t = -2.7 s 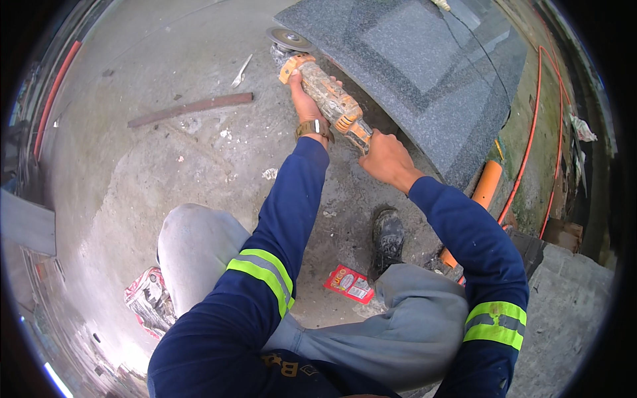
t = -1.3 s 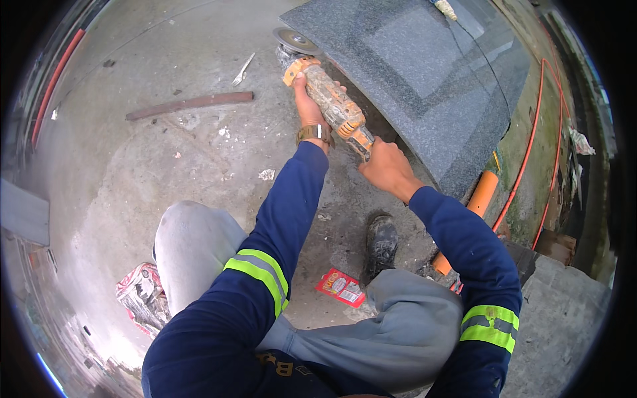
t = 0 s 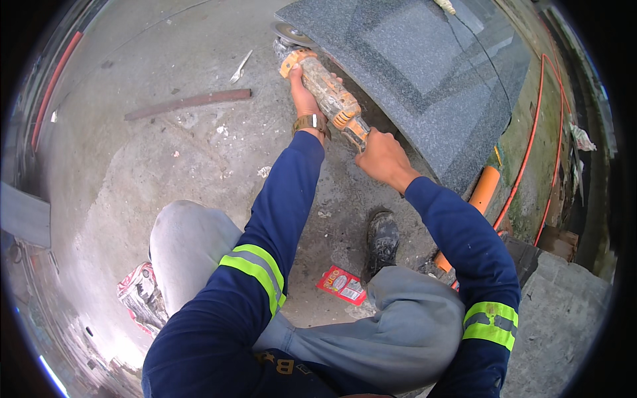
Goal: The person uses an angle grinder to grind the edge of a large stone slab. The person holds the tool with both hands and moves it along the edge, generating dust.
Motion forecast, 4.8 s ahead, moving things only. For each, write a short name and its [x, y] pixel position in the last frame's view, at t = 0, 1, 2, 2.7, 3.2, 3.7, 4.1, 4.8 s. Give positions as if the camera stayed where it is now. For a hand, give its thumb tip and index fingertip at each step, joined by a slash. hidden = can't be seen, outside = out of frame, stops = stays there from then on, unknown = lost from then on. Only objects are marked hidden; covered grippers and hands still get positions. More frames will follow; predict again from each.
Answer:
orange angle grinder: [327, 93] [333, 100] [332, 95] [334, 99] [336, 105] [336, 105] stops
left hand: [294, 66]/[318, 65] [296, 76]/[322, 75] [296, 70]/[322, 70] [297, 76]/[323, 74] stops
right hand: [362, 158]/[375, 144] [368, 168]/[379, 151] [367, 161]/[378, 145] [370, 167]/[382, 147] [372, 172]/[382, 155] [374, 171]/[382, 154] [373, 165]/[381, 150] [371, 166]/[381, 149]

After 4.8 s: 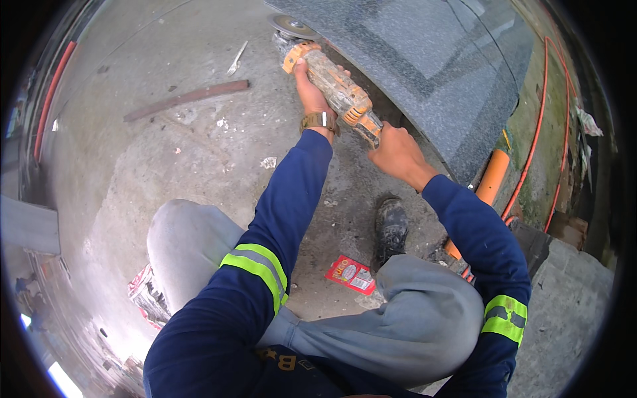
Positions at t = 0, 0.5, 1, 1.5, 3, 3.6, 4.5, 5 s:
orange angle grinder: [335, 85] [338, 89] [339, 93] [341, 94] [343, 94] [343, 96] [344, 95] [347, 100]
left hand: [297, 62]/[324, 59] [298, 66]/[325, 62] [298, 69]/[328, 65] [300, 69]/[329, 66] [301, 69]/[330, 66] [302, 70]/[331, 68] [303, 70]/[331, 67] [305, 74]/[333, 71]
right hand: [376, 152]/[385, 134] [378, 158]/[388, 138] [380, 162]/[389, 142] [381, 162]/[393, 141] [381, 164]/[393, 142] [383, 165]/[393, 144] [381, 164]/[391, 143] [384, 170]/[394, 145]

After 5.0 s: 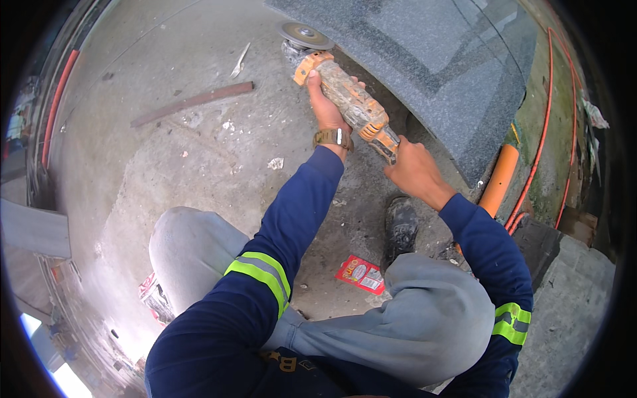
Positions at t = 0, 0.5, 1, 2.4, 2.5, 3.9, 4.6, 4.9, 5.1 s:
orange angle grinder: [352, 99] [352, 97] [349, 91] [352, 97] [352, 97] [328, 113] [338, 114] [356, 113] [307, 118]
left hand: [309, 74]/[337, 70] [308, 73]/[337, 68] [305, 67]/[333, 63] [309, 71]/[338, 68] [309, 71]/[338, 68] [268, 97]/[300, 75] [288, 98]/[318, 83] [307, 93]/[331, 82] [269, 105]/[296, 86]
right hand: [392, 168]/[402, 143] [393, 167]/[402, 143] [389, 159]/[399, 137] [393, 165]/[401, 145] [393, 164]/[401, 145] [406, 190]/[413, 161] [393, 176]/[397, 157] [399, 177]/[405, 161] [382, 174]/[379, 165]

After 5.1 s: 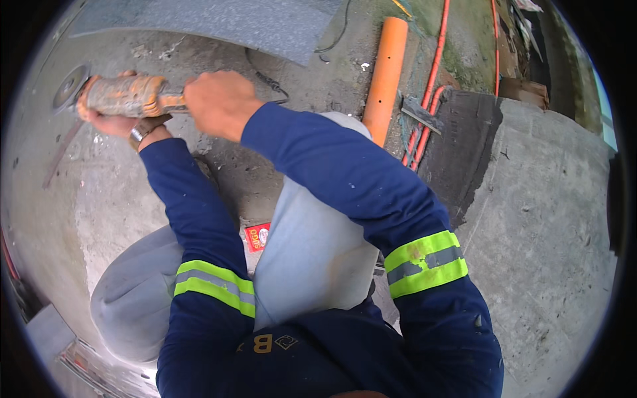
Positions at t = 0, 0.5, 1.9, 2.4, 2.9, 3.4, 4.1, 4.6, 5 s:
orange angle grinder: [124, 97] [155, 95] [176, 128] [166, 78] [176, 69] [181, 61] [183, 60] [179, 60] [174, 58]
left hand: [97, 105]/[118, 71] [109, 107]/[131, 75] [131, 142]/[162, 105] [123, 93]/[149, 60] [129, 80]/[155, 49] [133, 70]/[162, 40] [136, 67]/[164, 38] [132, 67]/[160, 38] [128, 64]/[155, 36]
right hand: [212, 107]/[211, 100] [229, 132]/[228, 108] [265, 170]/[264, 144] [242, 107]/[242, 82] [249, 102]/[252, 78] [252, 96]/[255, 74] [253, 95]/[257, 73] [249, 96]/[254, 75] [242, 95]/[247, 72]

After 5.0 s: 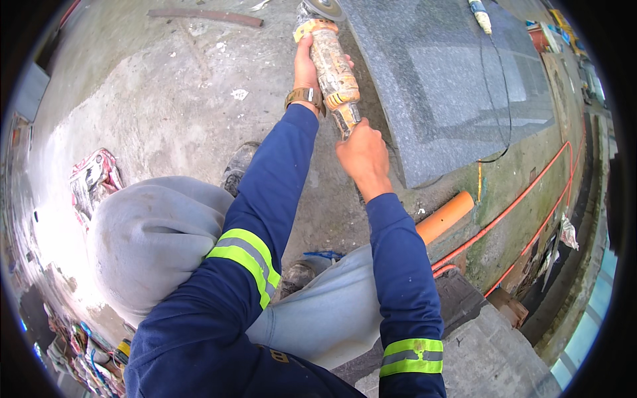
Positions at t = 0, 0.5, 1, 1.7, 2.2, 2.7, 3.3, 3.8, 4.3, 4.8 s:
orange angle grinder: [333, 71] [332, 65] [331, 62] [331, 57] [332, 60] [333, 61] [333, 58] [333, 59] stops
right hand: [345, 143]/[362, 133] [342, 138]/[359, 128] [341, 134]/[356, 125] [339, 125]/[353, 118] [340, 130]/[356, 123] [342, 133]/[357, 125] [340, 127]/[355, 119] [338, 129]/[355, 121] stops

